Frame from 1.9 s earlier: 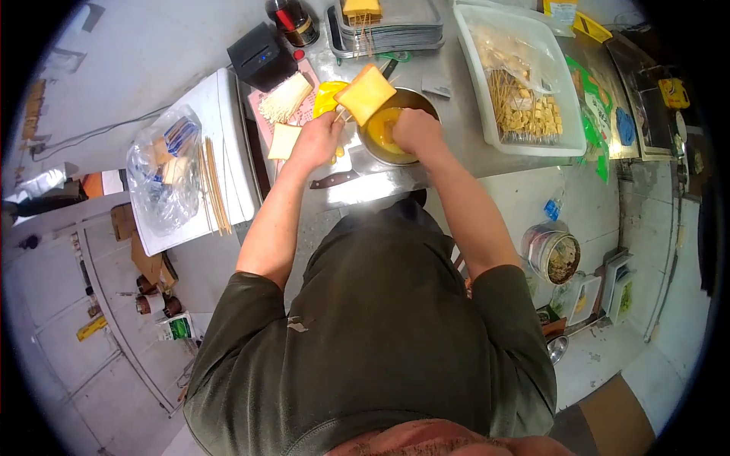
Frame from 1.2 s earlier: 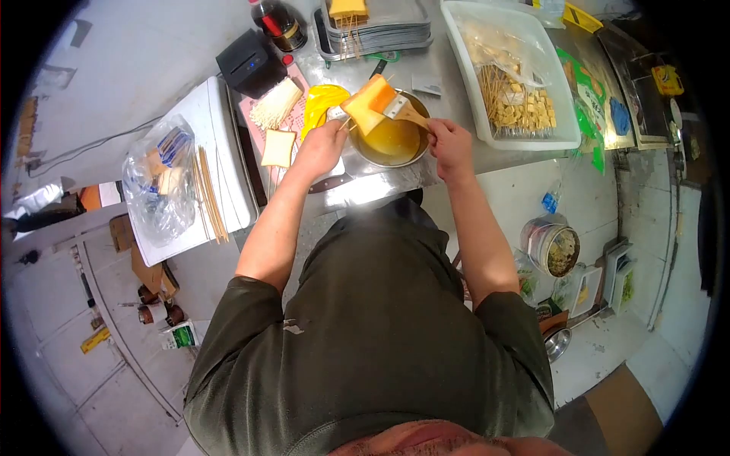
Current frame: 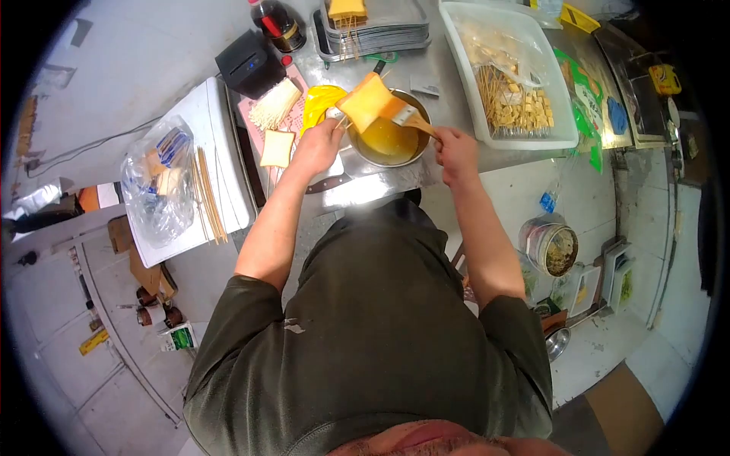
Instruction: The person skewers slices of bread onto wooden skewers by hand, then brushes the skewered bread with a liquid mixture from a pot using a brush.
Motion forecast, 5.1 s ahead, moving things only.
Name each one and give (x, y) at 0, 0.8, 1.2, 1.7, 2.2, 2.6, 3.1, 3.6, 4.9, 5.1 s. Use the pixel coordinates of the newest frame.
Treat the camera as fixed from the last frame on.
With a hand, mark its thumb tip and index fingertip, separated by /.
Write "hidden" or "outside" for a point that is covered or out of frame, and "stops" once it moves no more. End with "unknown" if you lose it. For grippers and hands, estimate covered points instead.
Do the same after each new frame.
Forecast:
skewered bread slice: (366, 101) (372, 89) (354, 89) (371, 95) (382, 95) (383, 93) (377, 94) (378, 101) (378, 90) (375, 85)
wooden-handled basting brush: (408, 116) (399, 114) (382, 133) (407, 116) (395, 106) (392, 112) (414, 117) (418, 101) (413, 98) (367, 130)
left hand: (342, 126)/(336, 129) (350, 121)/(347, 128) (332, 121)/(329, 130) (349, 125)/(344, 132) (359, 124)/(355, 128) (362, 122)/(357, 123) (355, 122)/(352, 125) (355, 128)/(351, 134) (355, 118)/(353, 120) (349, 112)/(344, 116)
right hand: (436, 126)/(433, 129) (424, 132)/(423, 131) (390, 135)/(395, 138) (436, 133)/(430, 134) (420, 123)/(418, 123) (418, 130)/(414, 131) (440, 134)/(435, 136) (447, 118)/(440, 121) (424, 127)/(420, 116) (395, 154)/(389, 146)

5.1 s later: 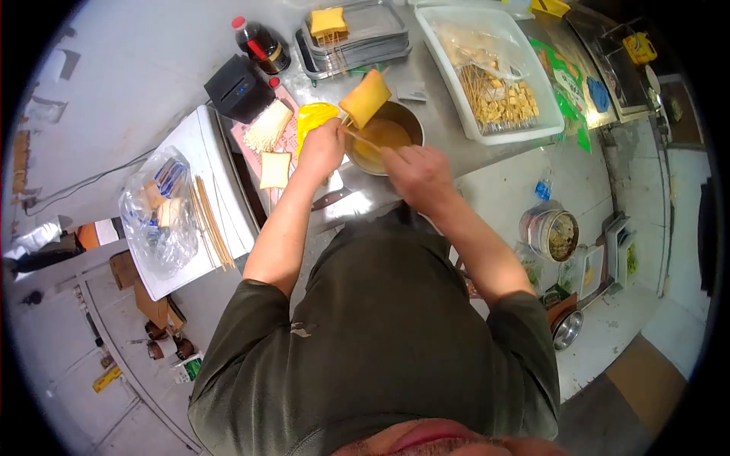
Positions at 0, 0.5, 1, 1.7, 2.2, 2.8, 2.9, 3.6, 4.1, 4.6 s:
skewered bread slice: (365, 98) (355, 101) (342, 105) (317, 50) (327, 22) stops
skewered bread slice: (275, 170) (275, 170) (275, 170) (275, 170) (275, 170) (275, 170) (275, 170) (272, 165) (292, 118) (338, 115)
wooden-handled basting brush: (365, 141) (369, 111) (354, 120) (392, 120) (406, 115) (367, 128) (369, 125) (375, 127) (368, 147) (401, 136)
left hand: (343, 127)/(339, 131) (333, 138)/(325, 129) (323, 141)/(313, 135) (310, 87)/(299, 84) (326, 39)/(314, 40) (229, 168)/(230, 175) (241, 196)/(240, 203) (275, 201)/(272, 202) (294, 160)/(301, 165) (324, 147)/(323, 152)
right hand: (395, 162)/(388, 155) (378, 137)/(383, 141) (379, 137)/(376, 138) (418, 131)/(417, 133) (422, 121)/(423, 120) (380, 141)/(381, 141) (382, 130)/(382, 130) (390, 135)/(392, 135) (375, 140)/(380, 143) (428, 148)/(425, 145)

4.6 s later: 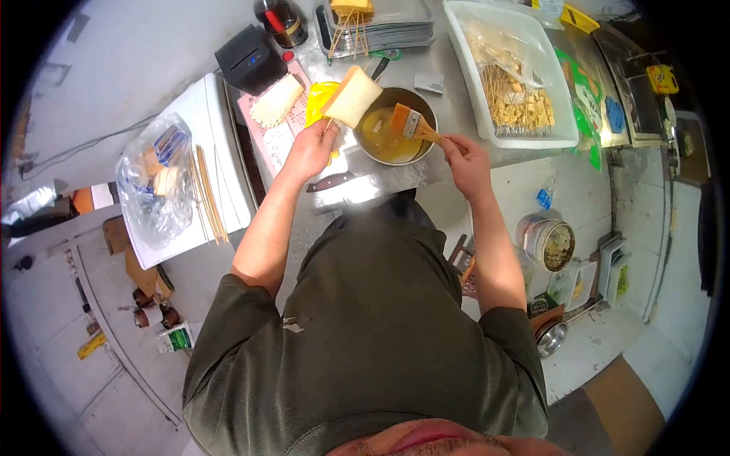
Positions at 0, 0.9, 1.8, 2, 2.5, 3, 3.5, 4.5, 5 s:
skewered bread slice: (352, 97) (355, 86) (383, 93) (381, 94) (373, 97) (356, 93) (376, 97) (356, 88) (349, 91)
wooden-handled basting brush: (416, 127) (400, 121) (407, 120) (415, 103) (409, 110) (370, 137) (401, 117) (391, 134) (391, 126)
left hand: (335, 128)/(332, 133) (334, 112)/(328, 123) (357, 114)/(349, 119) (359, 114)/(351, 119) (351, 117)/(344, 123) (335, 118)/(328, 126) (357, 125)/(353, 134) (337, 118)/(333, 124) (329, 120)/(324, 132)
right hand: (442, 143)/(439, 139) (406, 129)/(408, 129) (442, 125)/(436, 122) (446, 110)/(446, 106) (438, 117)/(436, 116) (383, 131)/(386, 133) (428, 138)/(421, 138) (407, 132)/(409, 133) (419, 131)/(418, 132)

